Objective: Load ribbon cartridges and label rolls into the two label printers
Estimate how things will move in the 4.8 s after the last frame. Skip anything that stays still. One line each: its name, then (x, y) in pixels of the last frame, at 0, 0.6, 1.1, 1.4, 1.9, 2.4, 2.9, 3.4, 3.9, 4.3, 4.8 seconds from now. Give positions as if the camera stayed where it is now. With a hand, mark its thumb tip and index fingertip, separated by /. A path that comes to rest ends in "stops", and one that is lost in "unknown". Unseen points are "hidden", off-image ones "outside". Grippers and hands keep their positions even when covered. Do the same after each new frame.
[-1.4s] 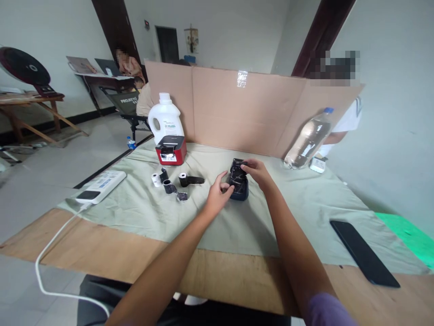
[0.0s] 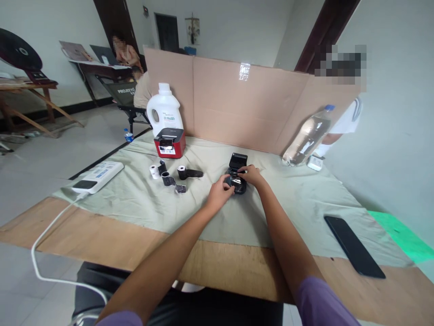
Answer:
left hand: (233, 188)/(231, 176) (233, 190)/(233, 178) (231, 191)/(232, 186) (231, 191)/(232, 187) (231, 191)/(232, 189) (231, 192)/(233, 191) (229, 186)/(231, 181) (225, 183)/(231, 173) (224, 182)/(231, 174) (224, 184)/(230, 173) (222, 184)/(229, 173)
right hand: (238, 174)/(237, 173) (242, 164)/(243, 158) (242, 176)/(242, 171) stops

